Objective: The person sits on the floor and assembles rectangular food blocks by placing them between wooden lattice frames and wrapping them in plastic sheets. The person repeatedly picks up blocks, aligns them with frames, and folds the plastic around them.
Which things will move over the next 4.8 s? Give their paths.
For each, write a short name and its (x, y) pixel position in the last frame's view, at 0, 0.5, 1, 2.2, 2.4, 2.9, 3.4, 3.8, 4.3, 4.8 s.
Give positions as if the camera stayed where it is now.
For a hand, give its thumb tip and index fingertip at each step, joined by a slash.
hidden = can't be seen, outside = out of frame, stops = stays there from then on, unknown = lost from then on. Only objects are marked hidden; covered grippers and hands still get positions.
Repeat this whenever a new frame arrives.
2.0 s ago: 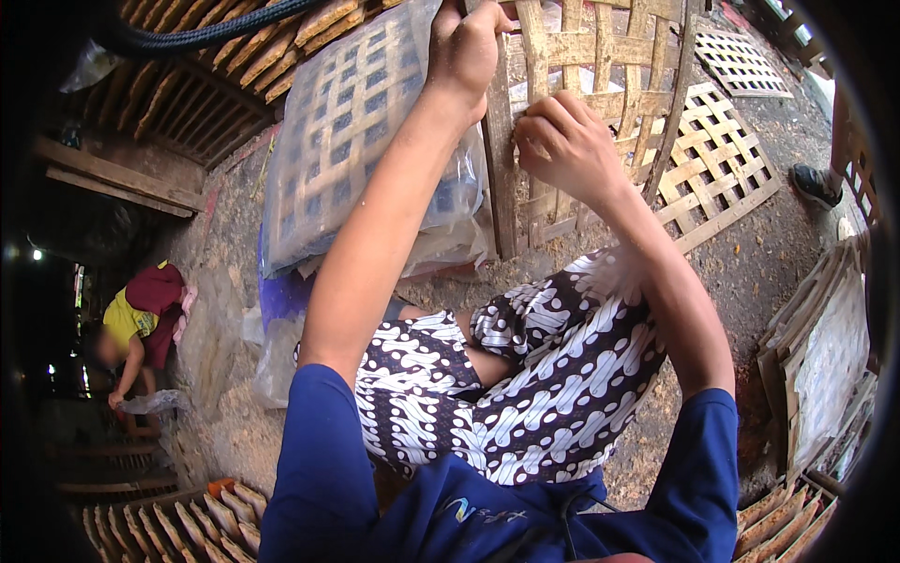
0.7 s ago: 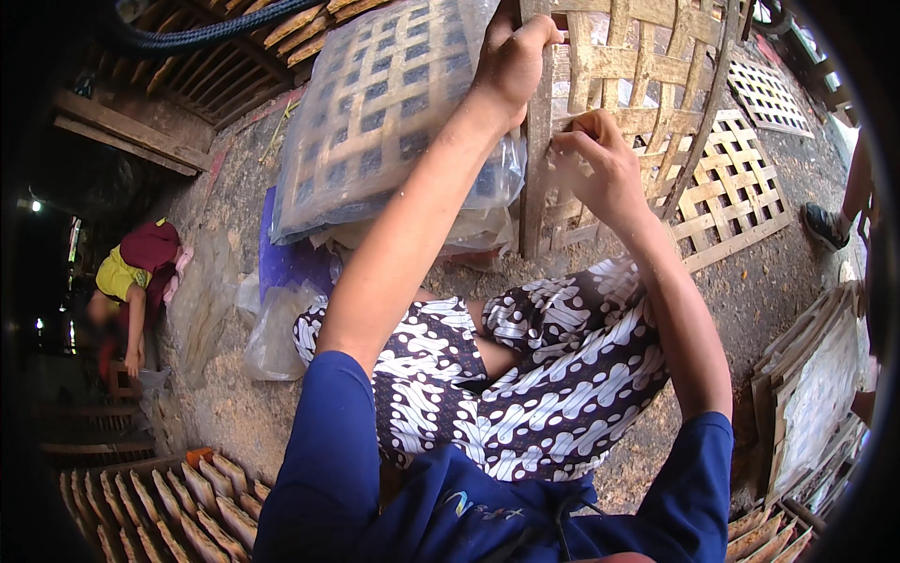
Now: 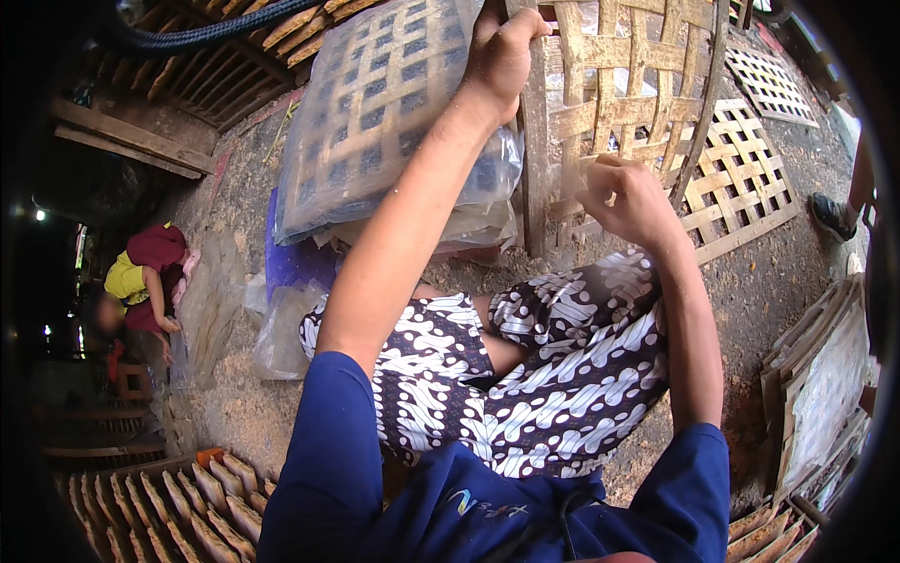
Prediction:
woven bamboo lattice tray with wooden frame: (626, 87) (608, 103) (611, 107) (598, 66) (610, 57) (622, 64) (620, 68) (625, 67) (625, 60) (621, 43)
left hand: (536, 21)/(545, 4) (516, 11)/(538, 2) (514, 14)/(535, 1) (508, 45)/(513, 21) (512, 58)/(520, 31) (522, 73)/(550, 51) (516, 84)/(537, 53) (520, 89)/(541, 55) stops
right hand: (591, 198)/(597, 187) (568, 204)/(555, 177) (554, 192)/(550, 176) (615, 160)/(630, 166) (666, 142)/(675, 137) (733, 36)/(746, 43) (725, 31)/(717, 23) (732, 60)/(730, 31) (728, 91)/(741, 55) outside

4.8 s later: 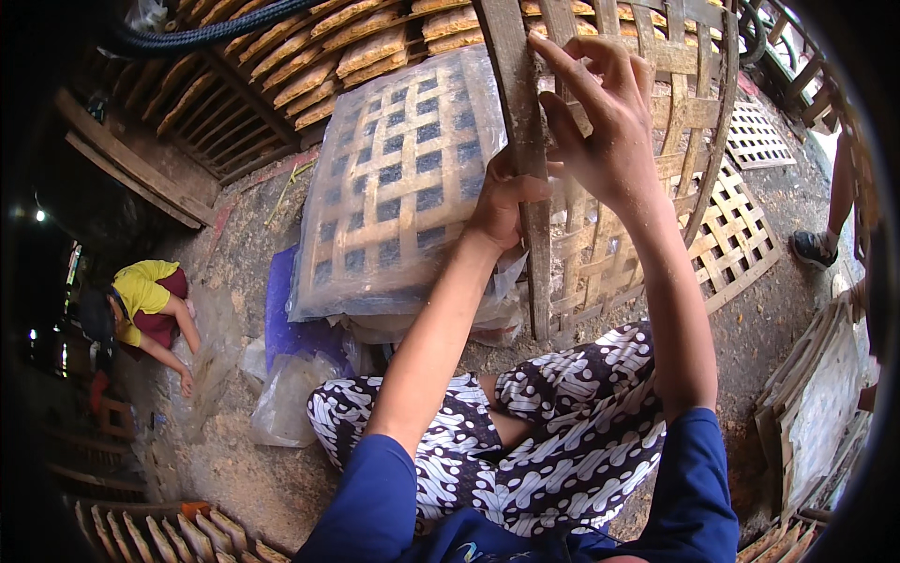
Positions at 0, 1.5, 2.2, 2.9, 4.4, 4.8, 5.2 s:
woven bamboo lattice tray with wooden frame: (630, 148) (629, 158) (628, 159) (625, 162) (620, 172) (614, 178) (616, 191)
left hand: (542, 188)/(556, 152) (538, 180)/(555, 135) (539, 174)/(552, 134) (535, 178)/(548, 132) (532, 153)/(553, 143) (532, 150)/(548, 130) (535, 150)/(549, 136)
right hand: (555, 97)/(535, 48) (563, 126)/(568, 108) (569, 130)/(539, 87) (547, 152)/(534, 116) (556, 211)/(547, 181) (567, 206)/(568, 198) (700, 186)/(708, 178)

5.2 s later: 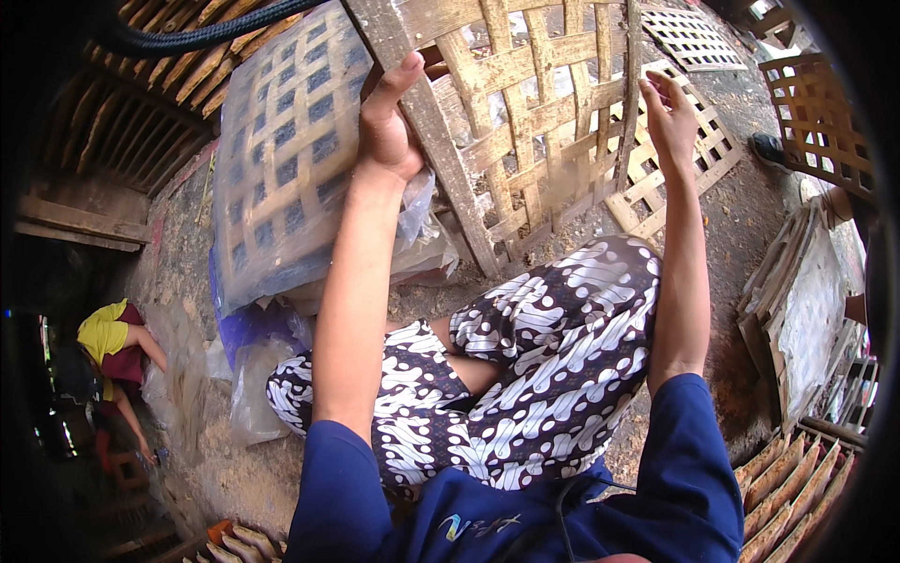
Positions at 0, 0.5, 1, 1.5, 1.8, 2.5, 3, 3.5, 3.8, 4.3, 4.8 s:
woven bamboo lattice tray with wooden frame: (532, 87) (523, 90) (526, 88) (538, 86) (540, 86) (540, 52) (548, 49) (552, 45) (535, 31) (551, 42) (554, 47)
left hand: (414, 57)/(440, 44) (411, 62)/(438, 50) (415, 59)/(441, 46) (416, 60)/(447, 49) (427, 68)/(445, 48) (435, 87)/(451, 58) (438, 89)/(452, 56) (441, 91)/(457, 55) stops
right hand: (639, 80)/(647, 72) (621, 96)/(624, 88) (620, 127)/(620, 111) (617, 165)/(617, 153) (620, 184)/(621, 171) (637, 30)/(633, 31) (636, 25)/(642, 27) (647, 20)/(669, 12) outside outside outside

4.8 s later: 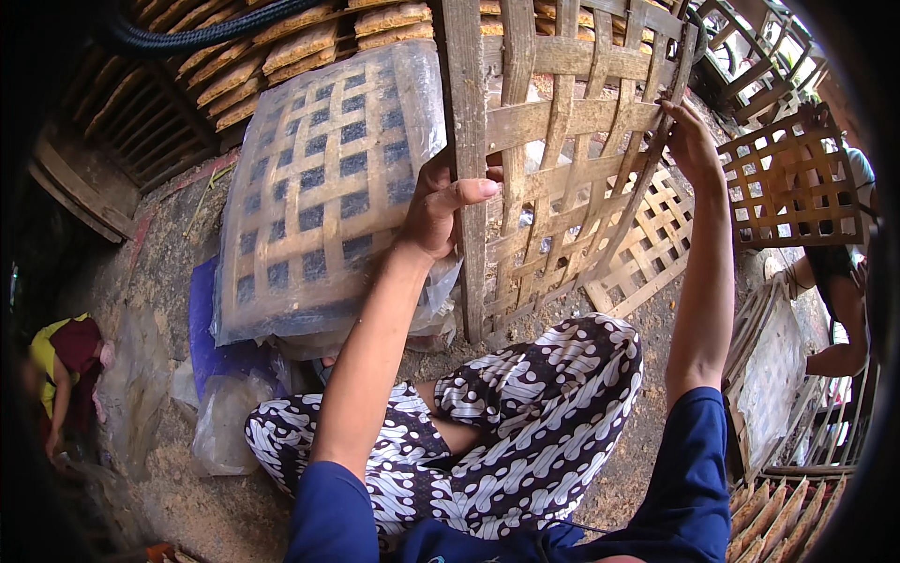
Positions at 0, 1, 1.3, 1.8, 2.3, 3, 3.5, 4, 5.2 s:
woven bamboo lattice tray with wooden frame: (574, 155) (574, 157) (582, 154) (595, 159) (584, 153) (579, 153) (670, 149) (649, 177) (655, 175)
left hand: (487, 190)/(501, 153) (488, 189)/(498, 152) (488, 197)/(502, 154) (484, 191)/(496, 153) (485, 190)/(499, 154) (484, 181)/(496, 146) (488, 147)/(478, 109) (499, 149)/(498, 121) (569, 133)/(568, 92)
right hand: (667, 100)/(656, 93) (663, 142)/(648, 134) (682, 121)/(665, 113) (688, 140)/(671, 124) (688, 143)/(674, 135) (666, 155)/(655, 156) (741, 192)/(737, 190) (633, 194)/(655, 202) (555, 221)/(578, 199)

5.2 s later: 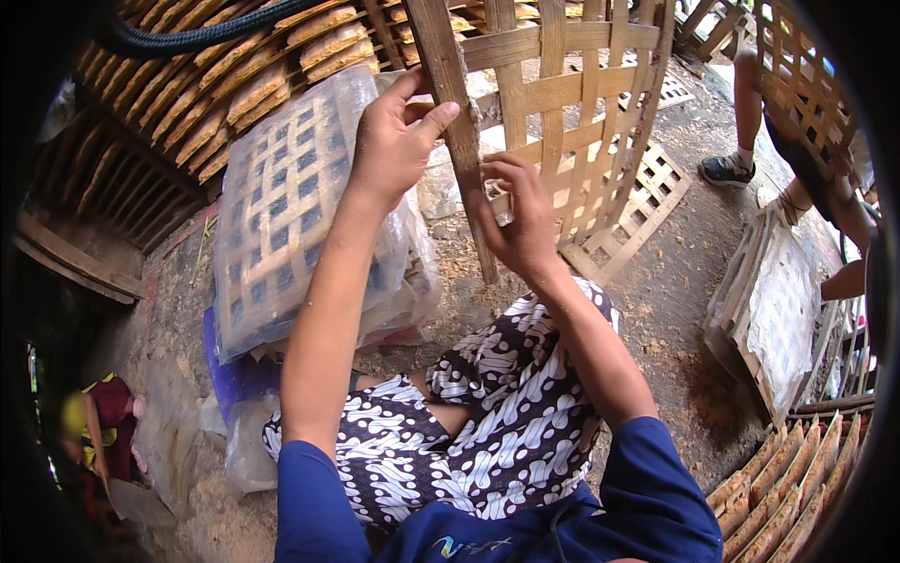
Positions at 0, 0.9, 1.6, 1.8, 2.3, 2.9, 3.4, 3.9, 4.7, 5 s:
woven bamboo lattice tray with wooden frame: (562, 120) (563, 120) (553, 112) (553, 113) (533, 106) (530, 109) (517, 113) (526, 111) (517, 120) (519, 123)
left hand: (460, 108)/(453, 72) (463, 107)/(454, 68) (449, 112)/(459, 102) (456, 113)/(465, 101) (434, 113)/(450, 109) (436, 121)/(450, 109) (430, 121)/(446, 117) (433, 123)/(449, 115) (420, 122)/(437, 115) (424, 121)/(438, 114)
right hand: (480, 191)/(492, 166) (528, 142)/(527, 130) (487, 133)/(482, 98) (491, 129)/(490, 113) (515, 147)/(523, 118) (463, 148)/(459, 130) (473, 156)/(474, 139) (463, 156)/(470, 140) (479, 193)/(466, 158) (475, 197)/(458, 170)

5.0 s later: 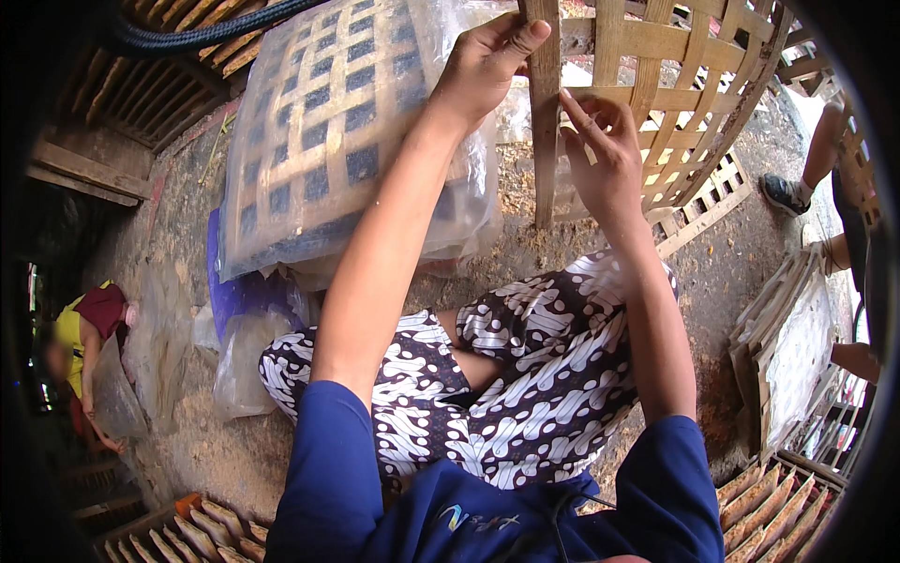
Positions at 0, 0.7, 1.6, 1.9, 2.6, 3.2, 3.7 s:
right hand: (571, 133)/(564, 98) (554, 144)/(568, 133) (559, 130)/(565, 127) (601, 174)/(603, 190) (553, 165)/(558, 169) (670, 174)/(679, 163) (711, 145)/(706, 136)

